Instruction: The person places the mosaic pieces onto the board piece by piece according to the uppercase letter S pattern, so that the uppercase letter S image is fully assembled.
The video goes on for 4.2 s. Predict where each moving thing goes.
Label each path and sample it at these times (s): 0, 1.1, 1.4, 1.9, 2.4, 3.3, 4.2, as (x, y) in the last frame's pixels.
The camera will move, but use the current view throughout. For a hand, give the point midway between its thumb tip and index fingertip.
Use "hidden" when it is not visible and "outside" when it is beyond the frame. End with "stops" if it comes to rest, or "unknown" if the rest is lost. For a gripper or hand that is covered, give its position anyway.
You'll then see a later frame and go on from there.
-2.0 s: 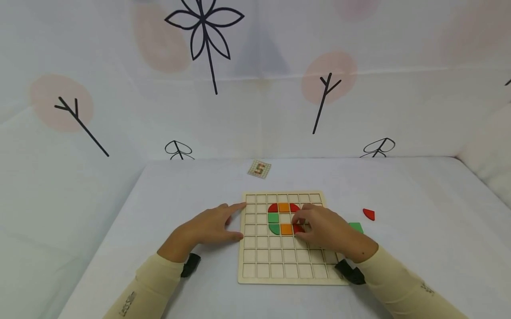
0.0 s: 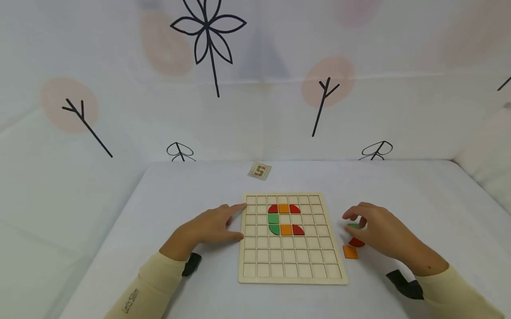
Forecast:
green square tile: (354, 227) (354, 229) (353, 229) (354, 228) (343, 223) (304, 236) (301, 242)
right hand: (351, 227) (360, 234) (361, 234) (362, 235) (352, 228) (311, 241) (309, 245)

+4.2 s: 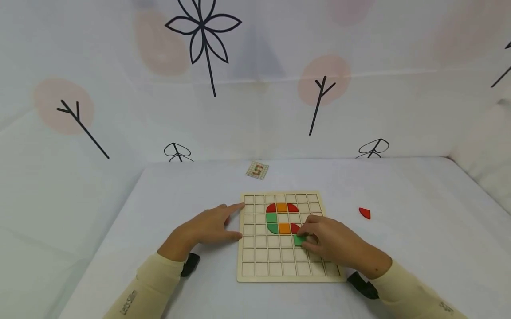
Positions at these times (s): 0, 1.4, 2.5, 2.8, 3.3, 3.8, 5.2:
red quarter-circle tile: (354, 239) (354, 239) (354, 239) (354, 240) (354, 239) (353, 239) (305, 237)
right hand: (307, 243) (307, 245) (353, 240) (359, 245) (360, 246) (360, 245) (309, 243)

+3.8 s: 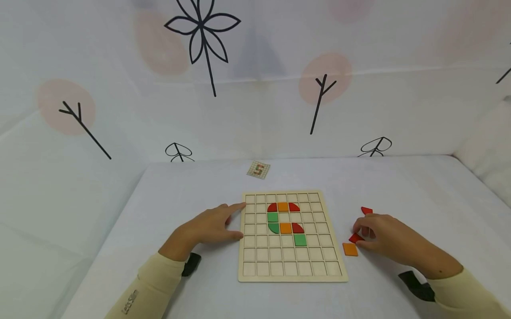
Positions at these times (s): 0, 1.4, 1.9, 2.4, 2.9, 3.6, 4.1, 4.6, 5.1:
red quarter-circle tile: (355, 238) (306, 236) (302, 251) stops
right hand: (362, 244) (310, 243) (308, 254) stops

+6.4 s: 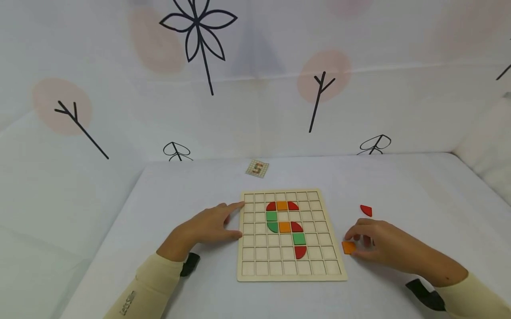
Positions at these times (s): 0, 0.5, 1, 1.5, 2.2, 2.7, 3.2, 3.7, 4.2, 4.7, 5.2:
orange square tile: (349, 247) (348, 247) (341, 242) (316, 241) (289, 246) (288, 251) stops
right hand: (356, 252) (354, 253) (347, 249) (320, 247) (295, 251) (294, 255) (294, 257) (294, 258) (294, 258) (305, 241) (327, 214)

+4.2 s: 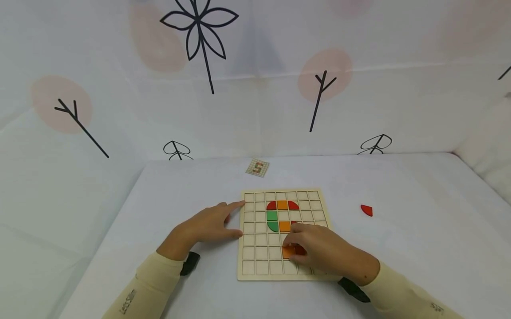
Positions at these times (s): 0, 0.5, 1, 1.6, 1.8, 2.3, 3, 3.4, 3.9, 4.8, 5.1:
red quarter-circle tile: (367, 210) (367, 210) (367, 210) (367, 210) (367, 210) (367, 210) (366, 209) (366, 209) (365, 208) (350, 208) (337, 210)
right hand: (295, 257) (305, 241) (327, 214) (348, 203) (356, 199) (370, 205) (372, 211) (372, 212) (372, 212) (355, 213) (342, 213)

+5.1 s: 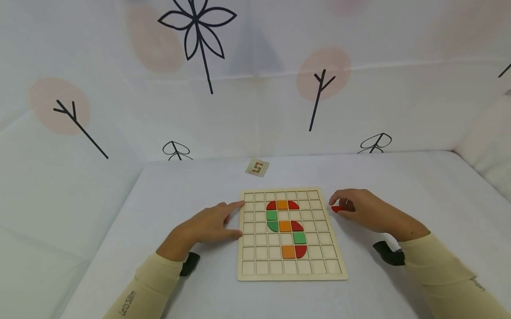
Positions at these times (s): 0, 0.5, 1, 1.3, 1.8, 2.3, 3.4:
red quarter-circle tile: (337, 209) (310, 201) (287, 210) (279, 221) (273, 238) (274, 248) (274, 252)
right hand: (341, 212) (314, 204) (290, 213) (282, 223) (278, 239) (279, 249) (278, 253)

